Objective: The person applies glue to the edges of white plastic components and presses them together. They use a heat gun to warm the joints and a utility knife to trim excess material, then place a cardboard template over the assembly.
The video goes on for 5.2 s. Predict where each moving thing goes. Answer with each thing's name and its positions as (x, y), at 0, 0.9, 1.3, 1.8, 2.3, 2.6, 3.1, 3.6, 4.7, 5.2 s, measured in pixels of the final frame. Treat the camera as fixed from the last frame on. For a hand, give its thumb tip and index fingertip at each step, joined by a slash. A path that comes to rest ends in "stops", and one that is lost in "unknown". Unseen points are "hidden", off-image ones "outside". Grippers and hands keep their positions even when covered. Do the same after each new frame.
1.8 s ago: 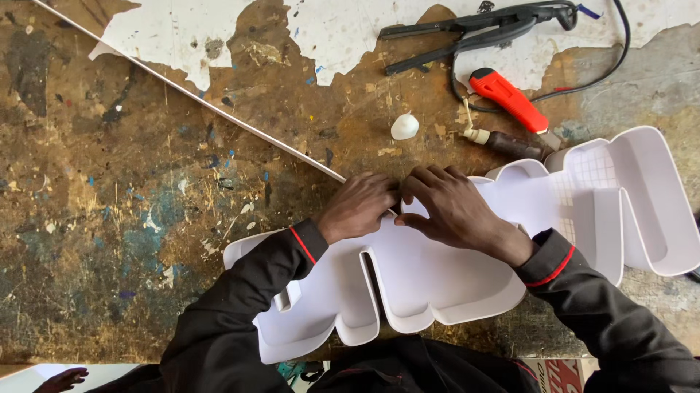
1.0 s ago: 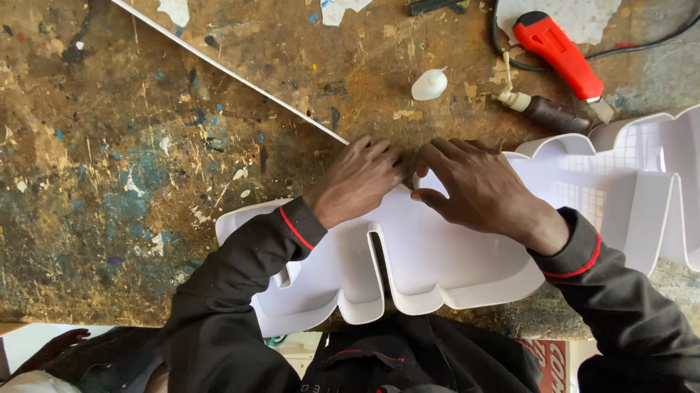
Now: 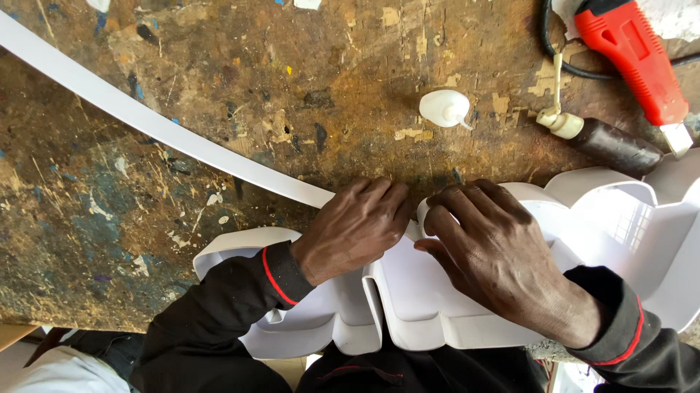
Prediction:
long white plastic strip: (180, 139) (171, 145) (174, 170) (181, 196) (172, 195) (149, 203) (97, 203) (90, 214) (135, 202) (137, 200)
small white glue bottle: (444, 108) (444, 108) (444, 108) (444, 108) (444, 108) (444, 108) (444, 108) (444, 108) (416, 289) (412, 283)
left hand: (401, 209)/(400, 209) (383, 221)/(380, 215) (362, 222)/(379, 197) (371, 212)/(378, 198) (368, 203)/(367, 214) (367, 211)/(381, 194) (357, 203)/(372, 202) (367, 199)/(372, 200) (388, 202)/(386, 186) (389, 202)/(388, 180)
right hand: (412, 235)/(440, 232) (407, 229)/(427, 226) (406, 229)/(426, 226) (410, 228)/(420, 217) (405, 228)/(418, 220) (402, 234)/(424, 228) (500, 176)/(523, 160) (462, 145)/(486, 67) (428, 301)/(412, 306) (422, 294)/(413, 302)

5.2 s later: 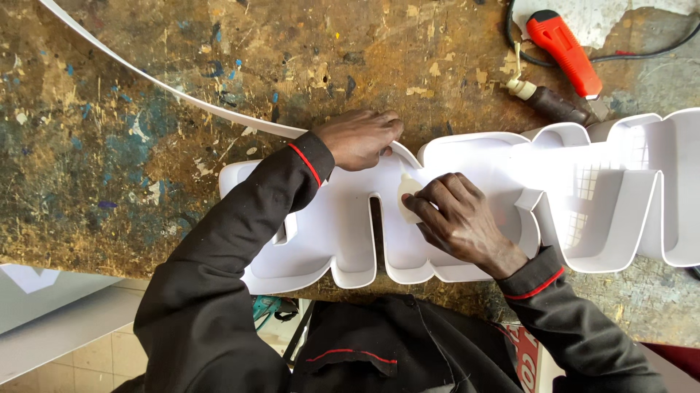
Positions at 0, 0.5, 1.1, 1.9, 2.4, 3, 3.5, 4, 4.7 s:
long white plastic strip: (197, 103) (194, 102) (183, 98) (166, 92) (166, 91) (161, 90) (166, 92) (166, 94) (174, 99)
small white glue bottle: (411, 199) (415, 204) (420, 203) (446, 115) (423, 90) stops
brown spray bottle with long nozzle: (550, 104) (550, 104) (550, 104) (550, 104) (528, 83) (470, 166) (425, 212) (410, 198) (418, 197)
left hand: (394, 150)/(395, 136) (393, 148)/(395, 136) (394, 149)/(393, 140) (378, 146)/(385, 145) (377, 146)/(383, 145) (381, 149)/(384, 142) (382, 140)/(392, 137) (388, 146)/(389, 140) (386, 146)/(389, 144)
right hand: (419, 202)/(412, 203) (419, 212)/(416, 205) (417, 212)/(418, 203) (436, 125)/(437, 98) (513, 98)/(535, 64) (457, 165)/(454, 169) (398, 220)/(402, 218) (389, 191)/(388, 183) (395, 194)/(426, 198)

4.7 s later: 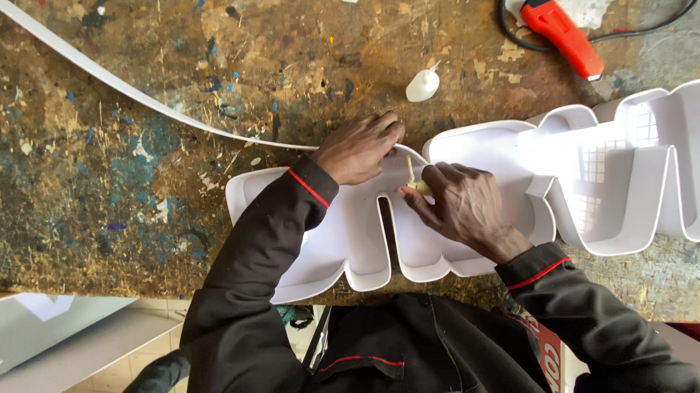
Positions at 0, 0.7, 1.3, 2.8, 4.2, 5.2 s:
long white plastic strip: (175, 115) (170, 112) (178, 116) (202, 119) (171, 157) (151, 155)
brown spray bottle with long nozzle: (427, 192) (426, 191) (442, 183) (519, 65) stops
white plastic channel-letter sign: (499, 191) (499, 191) (499, 191) (528, 200) (516, 199) (516, 199)
left hand: (390, 144)/(392, 141) (393, 145)/(392, 142) (392, 147)/(391, 141) (352, 125)/(338, 126) (321, 136)/(307, 138) (329, 136)/(317, 143)
right hand: (403, 191)/(435, 193) (406, 190)/(436, 192) (418, 187)/(444, 179) (453, 135)/(464, 139) (450, 134)/(463, 141) (359, 134)/(366, 132)

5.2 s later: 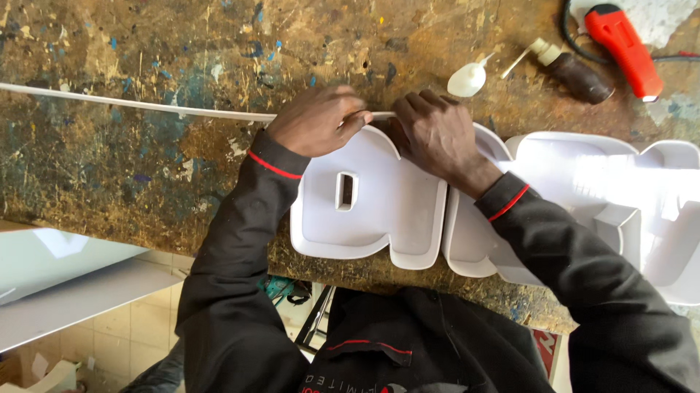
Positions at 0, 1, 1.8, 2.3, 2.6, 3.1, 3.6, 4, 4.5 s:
long white plastic strip: (191, 111) (206, 117) (183, 137) (190, 145) (180, 40) (273, 11) stops
left hand: (366, 119)/(351, 125) (374, 107)/(362, 116) (357, 104)/(371, 103) (354, 96)/(381, 78) (356, 90)/(379, 97) (380, 135)/(393, 112) (376, 146)/(378, 118) (372, 143)/(379, 121) (416, 153)/(417, 150)
right hand: (396, 122)/(404, 121) (407, 135)/(401, 118) (393, 105)/(405, 104) (399, 105)/(404, 95) (391, 116)/(390, 112) (410, 131)/(395, 127) (411, 145)/(388, 140) (421, 163)/(400, 167) (465, 143)/(459, 123)

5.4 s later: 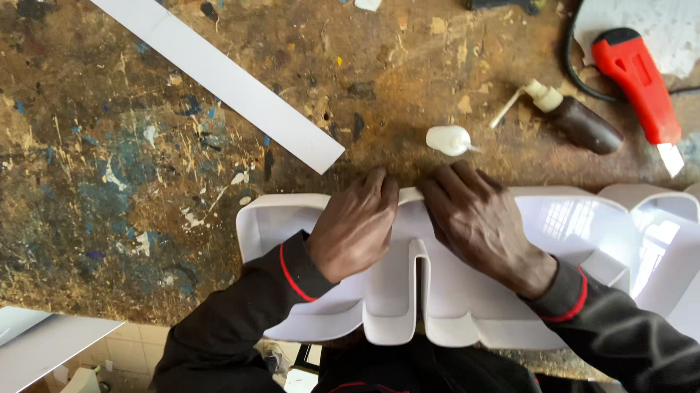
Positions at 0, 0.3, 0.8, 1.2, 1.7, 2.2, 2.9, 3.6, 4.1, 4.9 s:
small white glue bottle: (448, 140) (448, 140) (448, 140) (448, 140) (448, 140) (448, 140) (526, 199) (422, 243) (418, 242) (427, 244)
left hand: (382, 213)/(391, 188) (379, 204)/(388, 187) (392, 192)/(393, 190) (389, 190)/(389, 189) (386, 184)/(389, 191) (387, 187)/(392, 185) (384, 186)/(388, 187) (389, 196)/(391, 196) (380, 201)/(393, 195) (377, 201)/(395, 191)
right hand: (431, 196)/(432, 196) (439, 184)/(429, 179) (444, 201)/(422, 182) (453, 216)/(445, 190) (449, 220)/(442, 190) (460, 203)/(482, 171) (540, 176)/(518, 159) (421, 250)/(416, 250) stops

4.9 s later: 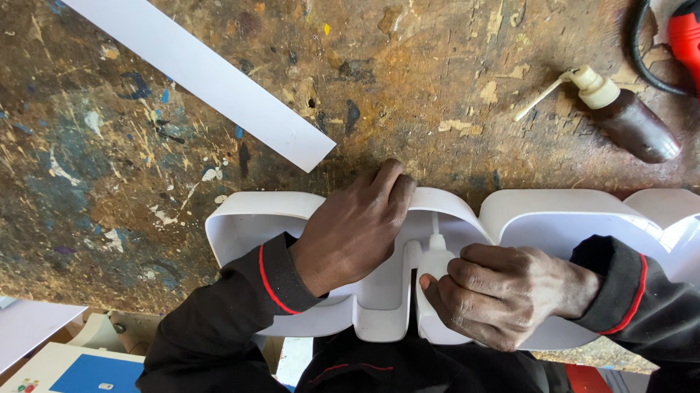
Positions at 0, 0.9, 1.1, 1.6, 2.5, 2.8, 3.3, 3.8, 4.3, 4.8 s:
small white glue bottle: (435, 275) (475, 296) (593, 245) (518, 156) (467, 137) stops
left hand: (377, 208)/(399, 197) (380, 202)/(393, 204) (378, 206)/(393, 200) (388, 192)/(396, 187) (384, 190)/(391, 198) (379, 188)/(385, 208) (359, 211)/(362, 203) (361, 205)/(366, 199) (367, 205)/(372, 204) (367, 204)/(372, 210)
right hand: (428, 290)/(423, 284) (476, 316)/(476, 295) (572, 233)/(560, 240) (491, 173)/(518, 129) (467, 213)/(456, 194) (440, 214)/(432, 189) (438, 216)/(420, 183) (441, 214)/(412, 189) (436, 217)/(395, 181) (429, 214)/(389, 190)

